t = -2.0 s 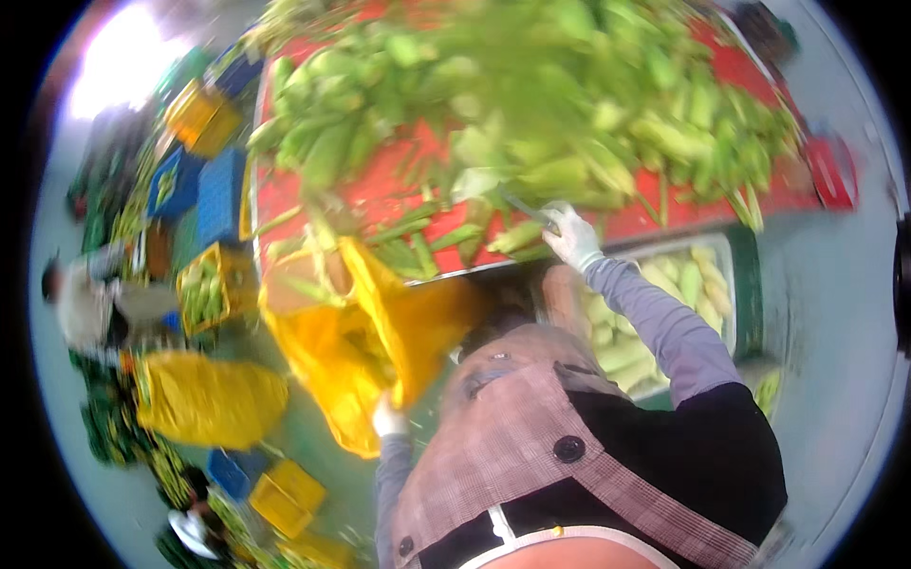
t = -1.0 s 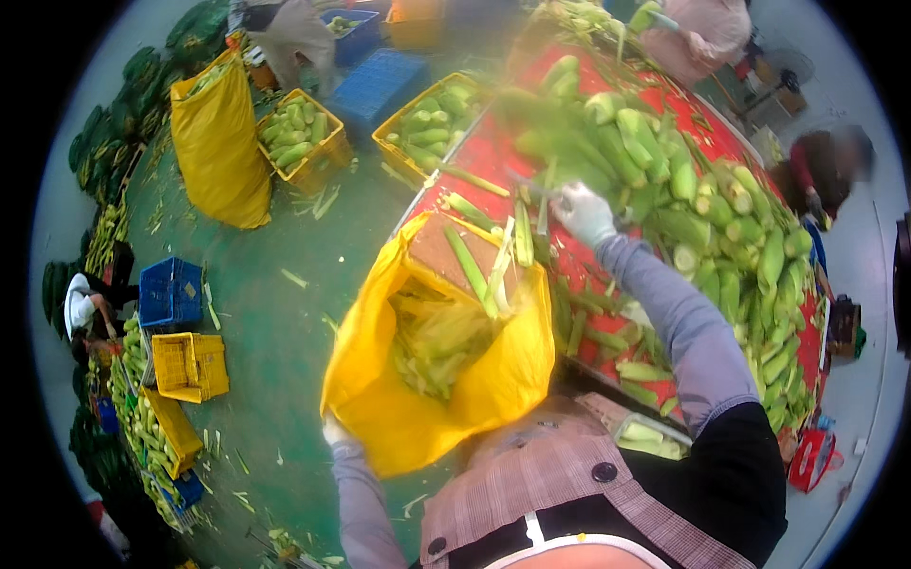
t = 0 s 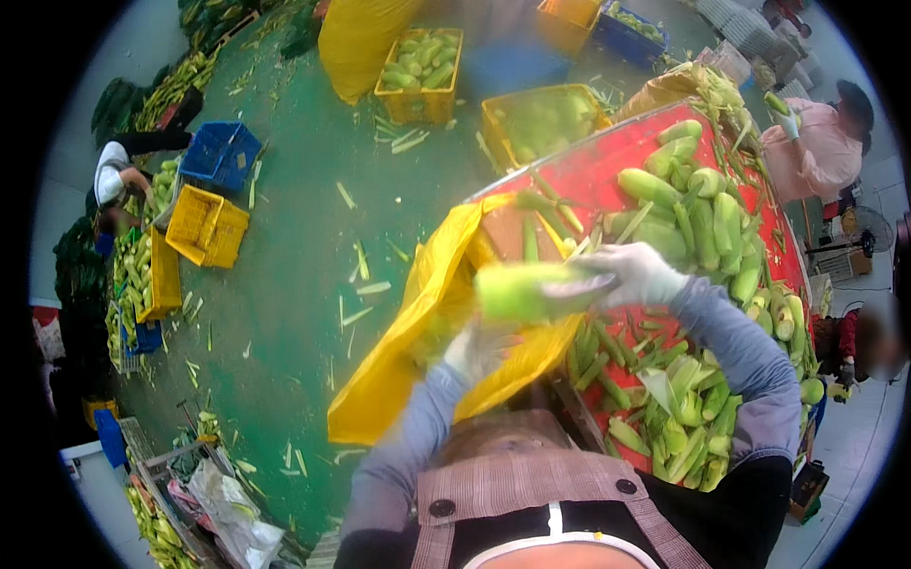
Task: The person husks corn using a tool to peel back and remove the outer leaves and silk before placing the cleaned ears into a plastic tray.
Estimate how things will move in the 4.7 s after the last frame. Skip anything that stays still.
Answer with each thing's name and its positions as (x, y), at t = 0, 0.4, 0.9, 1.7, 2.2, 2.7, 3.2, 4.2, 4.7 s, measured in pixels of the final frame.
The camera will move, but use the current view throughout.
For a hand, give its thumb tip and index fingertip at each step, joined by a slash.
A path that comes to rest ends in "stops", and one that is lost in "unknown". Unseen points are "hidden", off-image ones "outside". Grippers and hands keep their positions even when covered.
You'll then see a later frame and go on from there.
metal husking knife: (576, 286) (503, 351) (457, 383) (566, 294) (434, 392) (455, 383) (470, 370) (471, 357) (495, 341)
ear of corn: (534, 292) (456, 367) (458, 362) (415, 390) (439, 365) (441, 368) (441, 363) (452, 411) (457, 402)
left hand: (477, 316)/(506, 320) (431, 338)/(466, 343) (431, 338)/(460, 338) (392, 366)/(428, 365) (412, 329)/(448, 327) (416, 342)/(453, 335) (407, 345)/(442, 330) (446, 425)/(453, 368) (457, 412)/(451, 353)
right hand: (596, 305)/(577, 261) (504, 380)/(506, 367) (484, 408)/(484, 372) (567, 317)/(573, 290) (461, 416)/(466, 370) (464, 407)/(474, 363) (483, 400)/(488, 363) (463, 409)/(470, 391) (485, 389)/(486, 375)

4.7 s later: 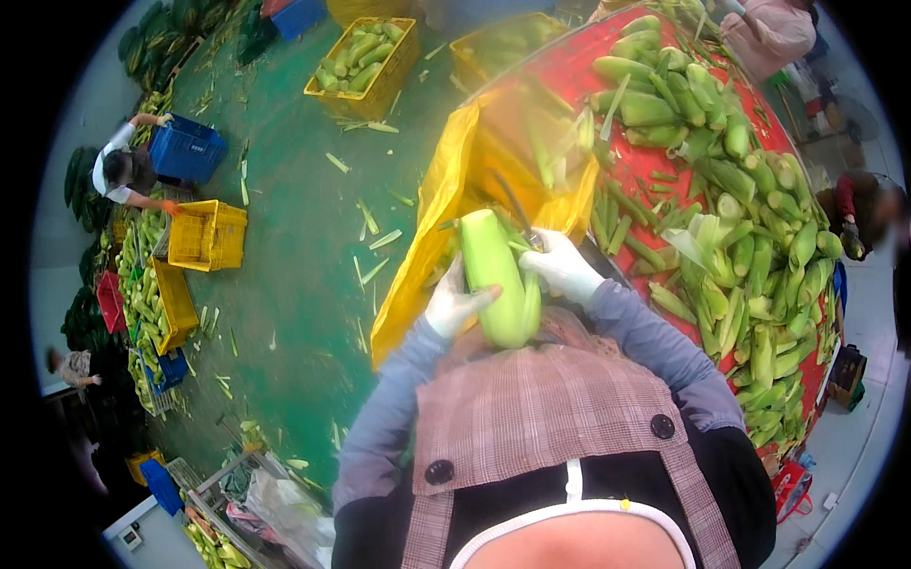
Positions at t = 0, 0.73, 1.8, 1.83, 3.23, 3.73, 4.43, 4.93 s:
metal husking knife: (518, 211) (572, 153) (526, 214) (524, 207) (579, 192) (547, 205) (600, 164) (564, 188)
ear of corn: (495, 279) (429, 243) (506, 250) (507, 251) (540, 233) (514, 252) (549, 210) (526, 237)
left hand: (499, 288)/(478, 237) (412, 242)/(423, 224) (481, 251)/(479, 228) (480, 250)/(479, 227) (517, 240)/(521, 216) (490, 208)/(493, 204) (450, 214)/(454, 212) (520, 235)/(518, 218)
right hand: (520, 259)/(517, 250) (553, 189)/(557, 172) (499, 274)/(523, 227) (499, 274)/(523, 227) (536, 239)/(554, 211) (523, 249)/(525, 224) (567, 199)/(569, 183) (536, 235)/(540, 212)

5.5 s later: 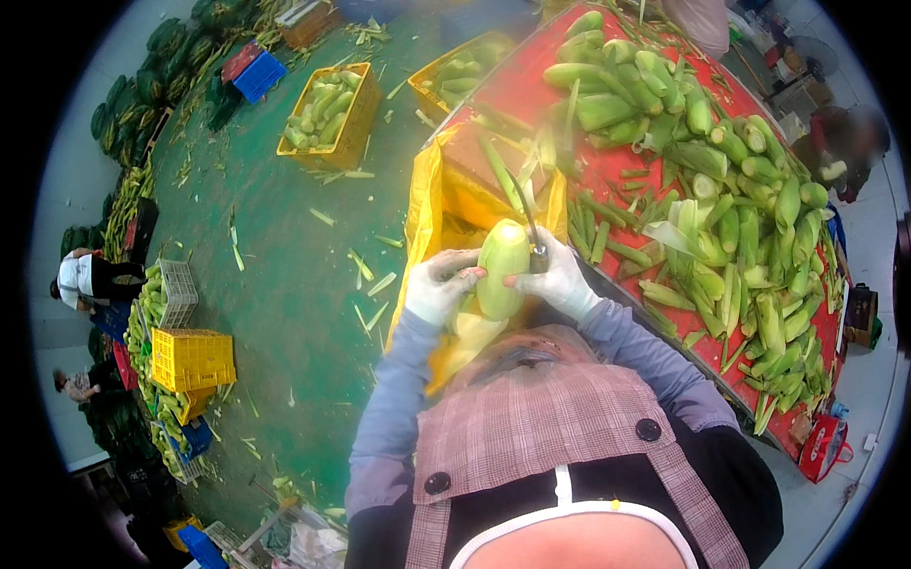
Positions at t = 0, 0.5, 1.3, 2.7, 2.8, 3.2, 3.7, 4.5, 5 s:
metal husking knife: (530, 220) (526, 220) (564, 169) (507, 227) (507, 235) (500, 220) (514, 242) (465, 257) (484, 229)
ear of corn: (503, 269) (495, 269) (518, 223) (482, 279) (487, 278) (481, 289) (488, 307) (427, 275) (471, 281)
left hand: (484, 276)/(482, 256) (460, 266)/(461, 257) (502, 297)/(496, 266) (464, 275)/(485, 258) (487, 279)/(481, 258) (499, 304)/(475, 258) (501, 319)/(486, 279) (386, 278)/(408, 251) (443, 273)/(441, 264)
right hand: (505, 283)/(514, 242) (507, 279)/(505, 247) (544, 209)/(532, 214) (490, 247)/(492, 235) (477, 258)/(491, 233) (480, 267)/(488, 249) (496, 288)/(500, 273) (455, 270)/(467, 229) (480, 292)/(474, 254)

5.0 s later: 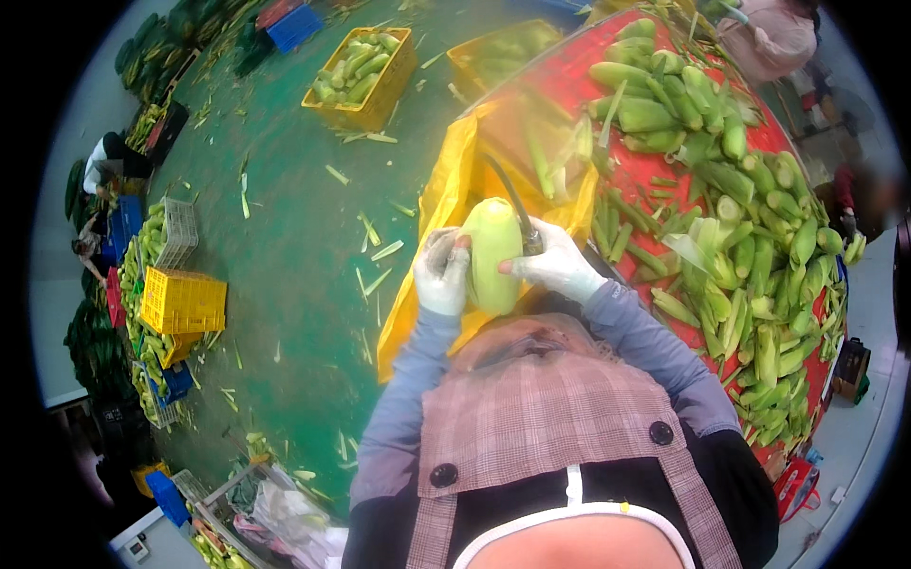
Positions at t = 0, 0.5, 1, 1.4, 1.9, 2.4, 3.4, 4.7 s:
metal husking knife: (515, 206) (544, 190) (609, 168) (560, 197) (554, 201) (554, 200) (651, 167) (563, 167)
ear of corn: (494, 256) (513, 238) (560, 198) (521, 247) (517, 256) (508, 233) (588, 182) (521, 206)
left hand: (467, 243)/(465, 234) (478, 239)/(486, 230) (429, 237)/(422, 217) (516, 264)/(507, 225) (493, 255)/(491, 244) (477, 228)/(479, 225) (411, 237)/(420, 226) (462, 204)/(474, 203)
right hand: (502, 269)/(500, 230) (518, 223)/(522, 205) (568, 198)/(577, 178) (529, 253)/(528, 216) (525, 267)/(526, 224) (518, 246)/(527, 209) (630, 171)/(609, 176) (528, 204)/(534, 187)

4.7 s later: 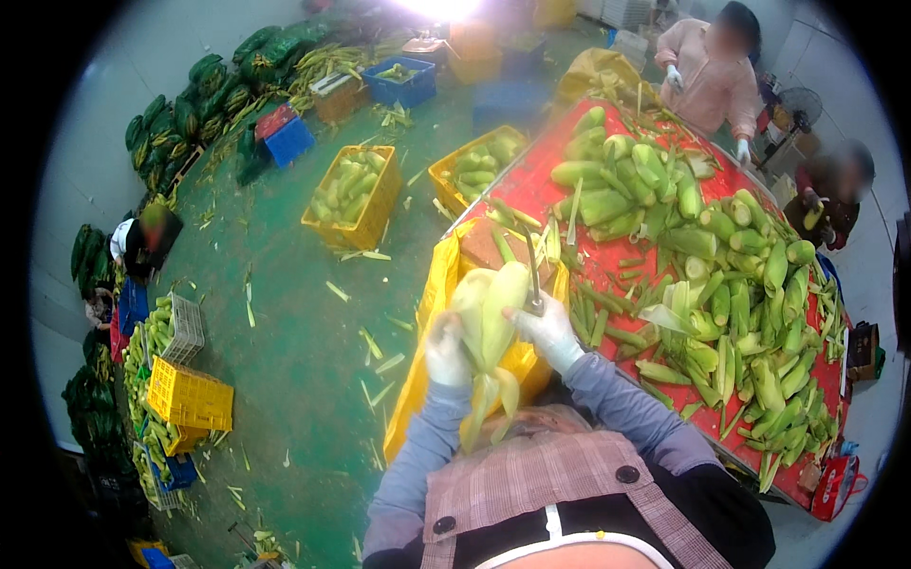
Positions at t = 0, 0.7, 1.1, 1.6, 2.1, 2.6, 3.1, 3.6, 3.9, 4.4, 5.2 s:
metal husking knife: (532, 273) (559, 275) (569, 265) (571, 280) (593, 294) (624, 259) (558, 318) (488, 392) (501, 393) (528, 346) (495, 383)
ear of corn: (501, 313) (515, 303) (510, 311) (517, 319) (542, 322) (579, 287) (486, 322) (481, 406) (494, 397) (477, 394) (471, 384)
left hand: (450, 318)/(461, 315) (479, 347)/(441, 306) (501, 375)/(496, 332) (508, 369)/(502, 339) (520, 385)/(521, 359) (531, 403)/(537, 382) (502, 344)/(479, 298) (495, 411)/(489, 378) (510, 418)/(497, 382) (502, 416)/(467, 362) (491, 398)/(478, 361)
right hand: (506, 311)/(511, 294) (518, 321)/(537, 279) (522, 313)/(528, 281) (524, 331)/(537, 283) (551, 319)/(565, 288) (613, 261)/(584, 262) (547, 345)/(545, 342) (518, 391)/(514, 386) (517, 386)/(511, 379) (529, 371)/(522, 381) (510, 395)/(510, 363)

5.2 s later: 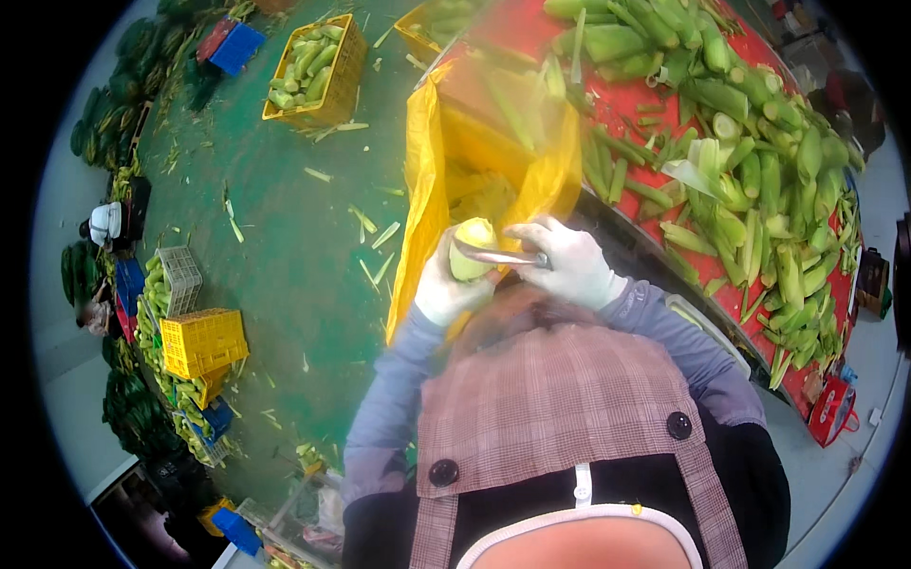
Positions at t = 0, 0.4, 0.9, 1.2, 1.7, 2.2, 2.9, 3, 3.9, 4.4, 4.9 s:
yellow plastic sack: (477, 178) (477, 178) (477, 178) (477, 178) (477, 178) (477, 178) (477, 178) (477, 178) (477, 178) (477, 178) (457, 213)
metal husking knife: (501, 256) (489, 265) (480, 263) (537, 240) (528, 214) (539, 216) (634, 161) (681, 168) hidden hidden (684, 194)
ear of corn: (471, 259) (475, 279) (481, 287) (481, 270) (466, 249) (505, 289) (561, 237) (577, 256) (674, 337) (649, 351) hidden
left hand: (498, 273)/(477, 229) (491, 282)/(489, 253) (503, 281)/(496, 257) (504, 294)/(486, 259) (435, 221)/(472, 198) (496, 220)/(545, 240) (579, 166)/(610, 204) (592, 171)/(615, 212) (697, 277)/(697, 253) (630, 245)/(628, 227) (479, 269)/(464, 254)
right hand: (520, 269)/(516, 230) (521, 268)/(519, 249) (515, 266)/(516, 255) (545, 251)/(547, 246) (552, 248)/(540, 210) (563, 240)/(536, 210) (636, 176)/(630, 159) (666, 175)/(659, 163) (682, 337)/(672, 345) (643, 347)/(651, 362) (694, 221)/(699, 204)

